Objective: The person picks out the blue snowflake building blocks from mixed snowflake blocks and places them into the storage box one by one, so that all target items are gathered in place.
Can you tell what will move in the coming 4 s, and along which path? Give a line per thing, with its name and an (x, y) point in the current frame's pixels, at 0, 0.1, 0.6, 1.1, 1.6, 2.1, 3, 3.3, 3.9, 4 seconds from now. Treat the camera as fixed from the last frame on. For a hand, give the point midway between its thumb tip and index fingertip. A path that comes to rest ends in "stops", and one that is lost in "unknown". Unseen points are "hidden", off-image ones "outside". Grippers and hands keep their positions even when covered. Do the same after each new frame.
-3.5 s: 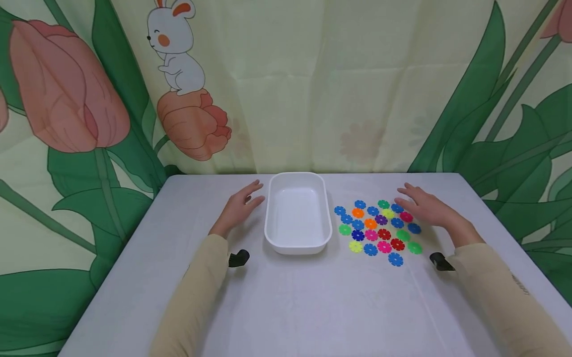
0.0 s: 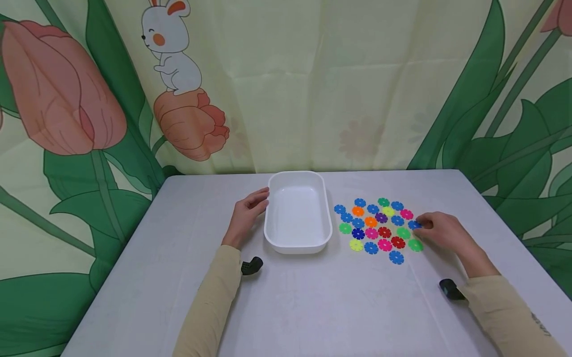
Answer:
blue snowflake block: (415, 224) (415, 224) (414, 225) (415, 226) (415, 226) (415, 224) (376, 199) (359, 190) (320, 176) (315, 175)
right hand: (420, 229) (420, 228) (420, 231) (419, 230) (418, 230) (418, 227) (378, 203) (361, 192) (321, 179) (316, 178)

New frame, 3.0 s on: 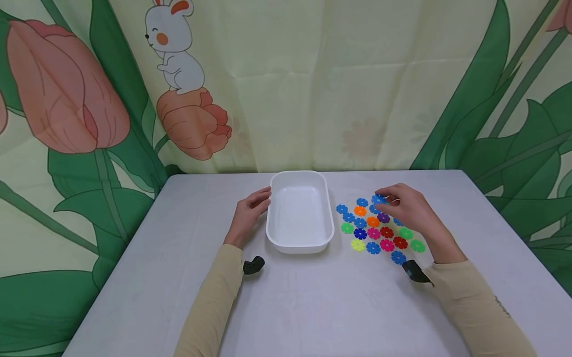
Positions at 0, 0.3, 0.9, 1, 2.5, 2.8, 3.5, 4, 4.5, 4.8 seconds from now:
blue snowflake block: (378, 199) (362, 190) (323, 176) (318, 175) (288, 187) (287, 190) (289, 195) stops
right hand: (380, 203) (364, 192) (324, 178) (318, 177) (289, 188) (289, 191) stops

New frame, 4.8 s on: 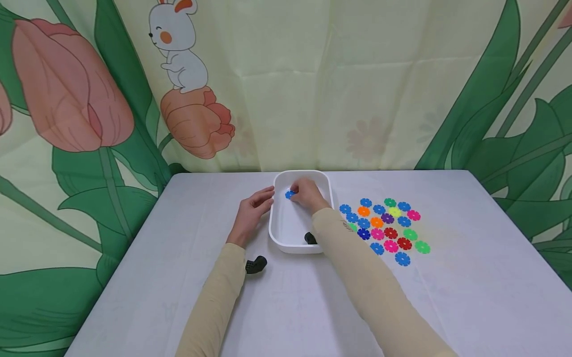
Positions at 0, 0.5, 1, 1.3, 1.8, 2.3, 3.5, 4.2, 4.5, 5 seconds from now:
right hand: (294, 195) (292, 194) (292, 194) (292, 194) (293, 192) (295, 190) (317, 173) (361, 195) (377, 213) (394, 243)

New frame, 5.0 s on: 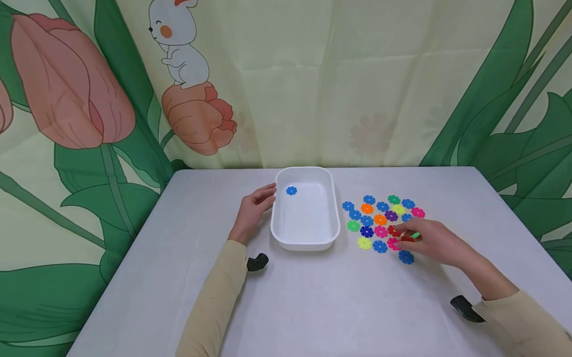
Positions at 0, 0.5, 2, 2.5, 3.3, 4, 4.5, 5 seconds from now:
blue snowflake block: (407, 257) (406, 256) (408, 260) (399, 249) (359, 202) (332, 181) (318, 174) (309, 175)
right hand: (398, 242) (405, 260) (407, 271) (400, 256) (362, 207) (333, 182) (320, 174) (310, 177)

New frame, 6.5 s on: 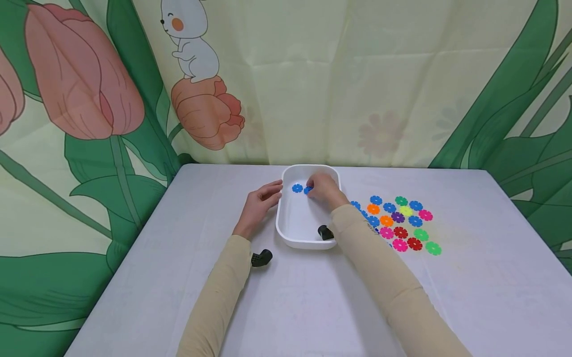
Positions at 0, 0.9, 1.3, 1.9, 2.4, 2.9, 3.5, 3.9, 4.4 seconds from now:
right hand: (311, 191) (312, 187) (310, 187) (309, 188) (309, 188) (312, 184) (323, 172) (352, 177) (400, 216)

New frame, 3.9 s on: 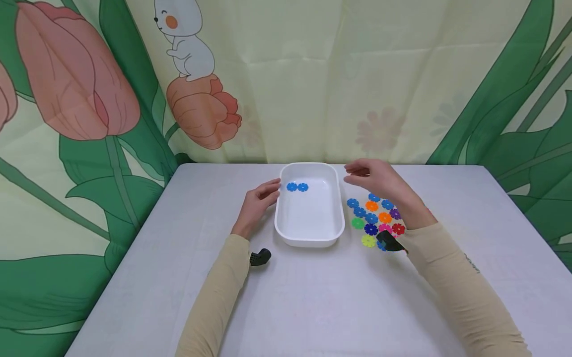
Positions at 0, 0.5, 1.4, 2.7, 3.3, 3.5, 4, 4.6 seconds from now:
right hand: (349, 175) (398, 213) (429, 224) (416, 220) stops

